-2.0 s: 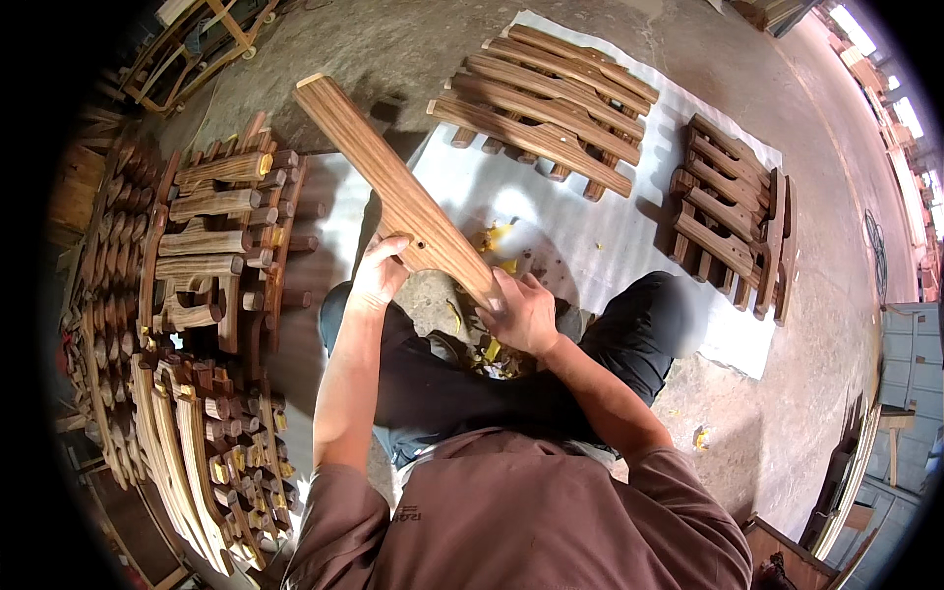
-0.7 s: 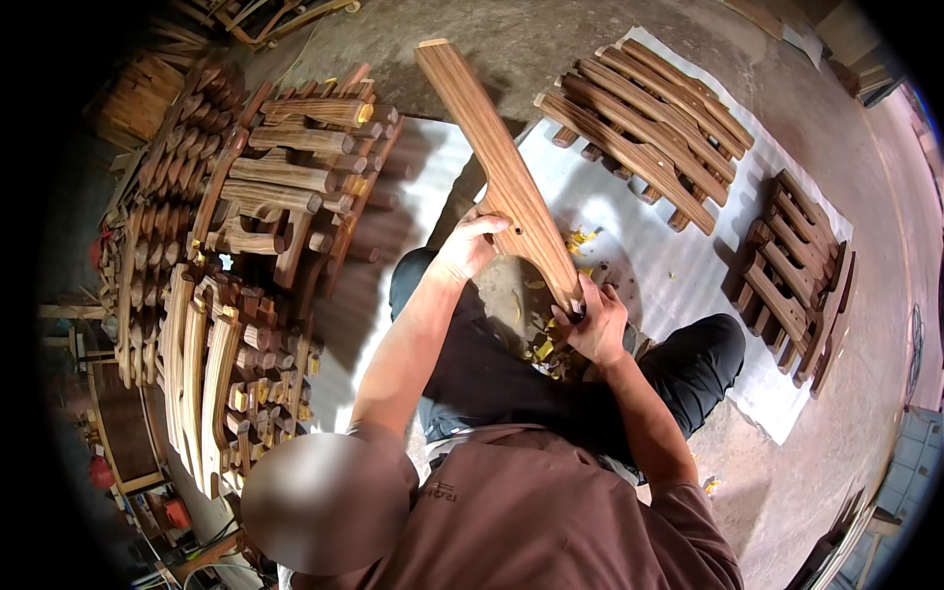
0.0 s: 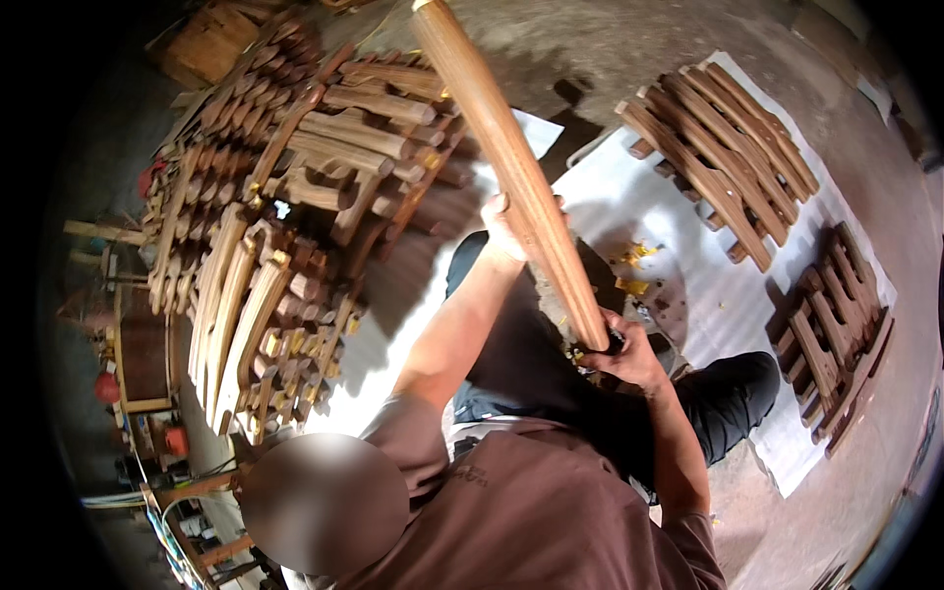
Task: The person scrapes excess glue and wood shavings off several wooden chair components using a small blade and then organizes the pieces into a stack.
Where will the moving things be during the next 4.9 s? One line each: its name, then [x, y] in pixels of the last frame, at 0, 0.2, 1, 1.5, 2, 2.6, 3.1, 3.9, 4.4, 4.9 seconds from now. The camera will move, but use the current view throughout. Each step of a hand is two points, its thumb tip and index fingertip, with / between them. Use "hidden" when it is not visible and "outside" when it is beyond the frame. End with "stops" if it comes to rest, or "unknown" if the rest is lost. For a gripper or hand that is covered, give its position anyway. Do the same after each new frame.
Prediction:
long wooden chair part with a hole: [516, 177] [515, 176] [542, 184] [555, 202] [563, 222] [557, 217] stops
metal utility knife: [614, 341] [607, 340] [636, 311] [651, 295] [617, 292] [613, 288] [612, 290] stops
left hand: [494, 196]/[536, 181] [495, 197]/[541, 185] [531, 197]/[545, 169] [541, 201]/[554, 187] [544, 208]/[558, 201] [541, 206]/[552, 198] [542, 209]/[554, 198] stops
right hand: [579, 360]/[582, 313] [582, 352]/[584, 311] [645, 290]/[639, 296] [632, 293]/[624, 295] [590, 307]/[594, 298] [585, 310]/[590, 299] [585, 312]/[588, 299] [587, 316]/[588, 303] stops

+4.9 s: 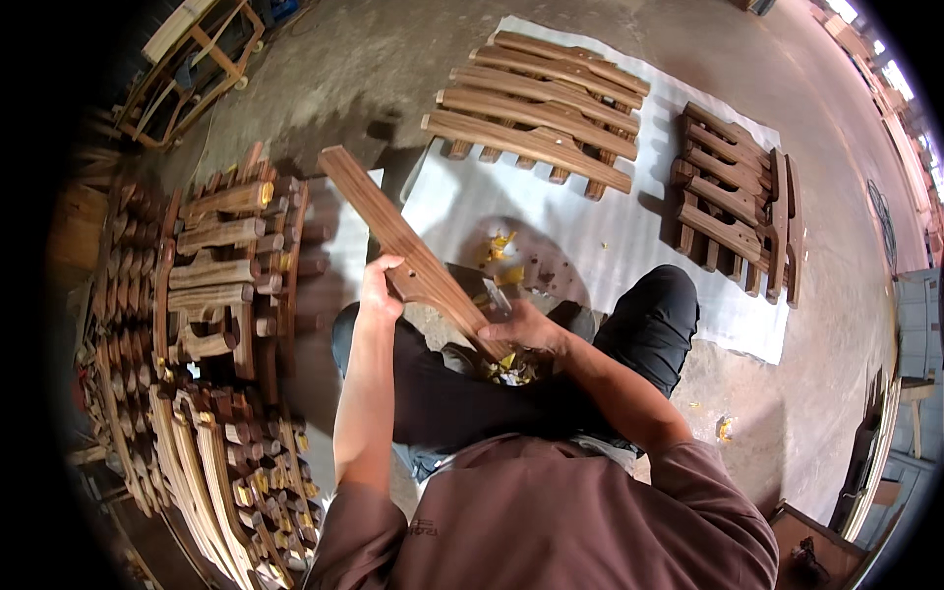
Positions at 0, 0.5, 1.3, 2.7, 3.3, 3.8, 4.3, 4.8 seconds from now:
long wooden chair part with a hole: [409, 254] [408, 257] [402, 246] [399, 247] [399, 245] [406, 226] [476, 175] [547, 161]
metal utility knife: [497, 299] [497, 301] [493, 305] [491, 304] [490, 305] [489, 313] [537, 284] [573, 270]
left hand: [398, 255]/[407, 242] [401, 260]/[408, 243] [401, 262]/[409, 245] [397, 260]/[403, 242] [400, 260]/[407, 241] [413, 253]/[418, 235] [392, 278]/[392, 265] [321, 337]/[318, 328]
right hand: [481, 333]/[483, 319] [482, 337]/[480, 318] [480, 340]/[475, 325] [477, 341]/[472, 320] [476, 343]/[475, 319] [479, 340]/[490, 302] [513, 300]/[533, 264] [542, 274]/[567, 254]

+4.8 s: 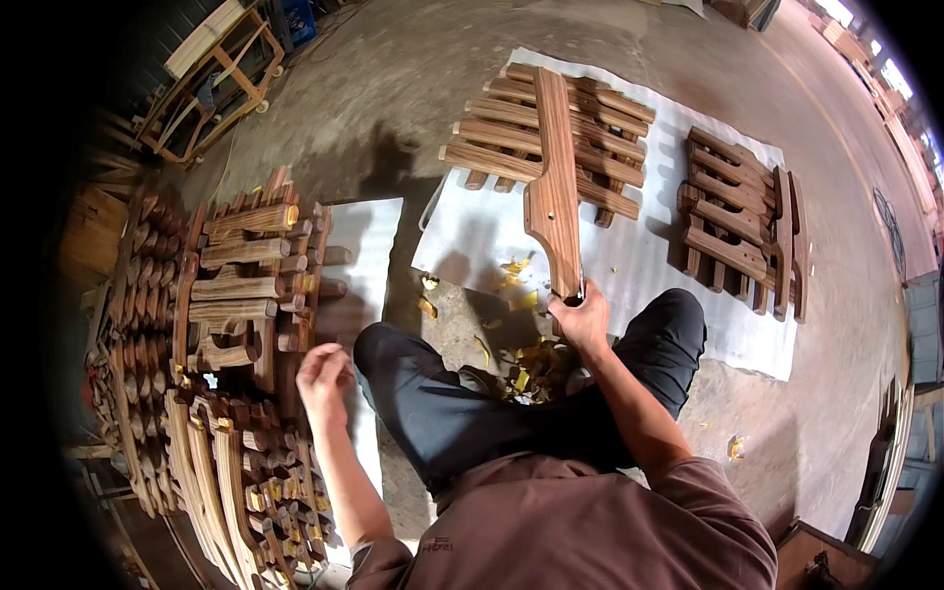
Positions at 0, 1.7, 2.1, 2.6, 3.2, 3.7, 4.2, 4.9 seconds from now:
long wooden chair part with a hole: [556, 189] [501, 247] [491, 242] stops
metal utility knife: [581, 292] [609, 259] [621, 270] stops
left hand: [341, 353]/[338, 345] [374, 370]/[376, 364] stops
right hand: [553, 296]/[576, 278] [602, 266]/[614, 262] [559, 293]/[564, 270] [570, 284]/[569, 265] stops

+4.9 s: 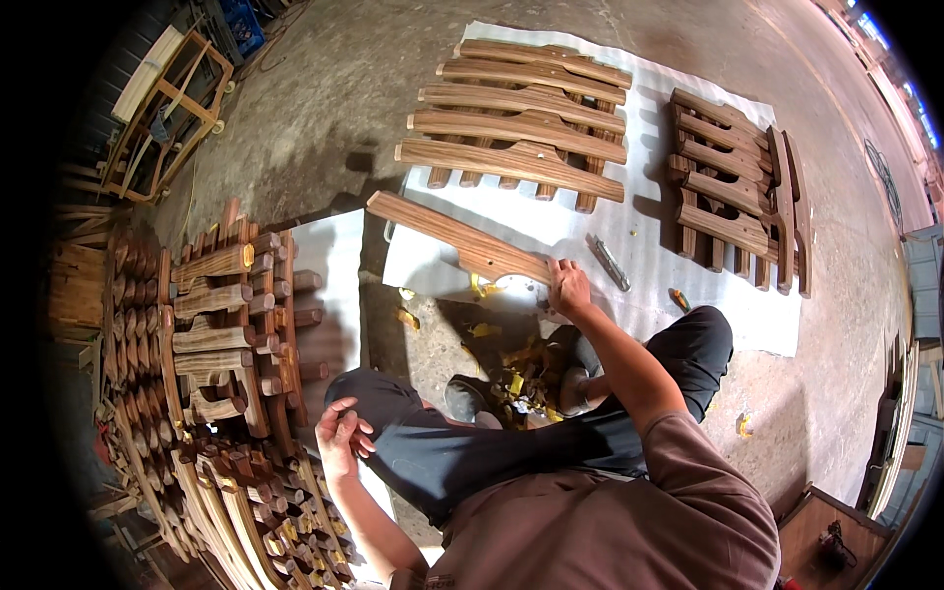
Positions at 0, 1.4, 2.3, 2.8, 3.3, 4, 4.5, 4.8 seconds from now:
long wooden chair part with a hole: [468, 242] [476, 232] [487, 220] stops
white foam sheet: [634, 215] [634, 215] [634, 215] [664, 205] [620, 202] [640, 202] [633, 192] [648, 194]
left hand: [351, 411]/[353, 401] [366, 405]/[369, 393] [419, 348]/[430, 314] [524, 270]/[513, 277] [482, 278]/[480, 283] [512, 269]/[510, 266] [493, 258]/[494, 252] [469, 243]/[465, 237]
right hand: [553, 283]/[552, 260] [568, 271]/[566, 258] [640, 250]/[647, 260] [731, 326]/[723, 317] [683, 332]/[695, 326] [720, 328]/[712, 335] [711, 328]/[702, 341] [689, 313]/[682, 334]

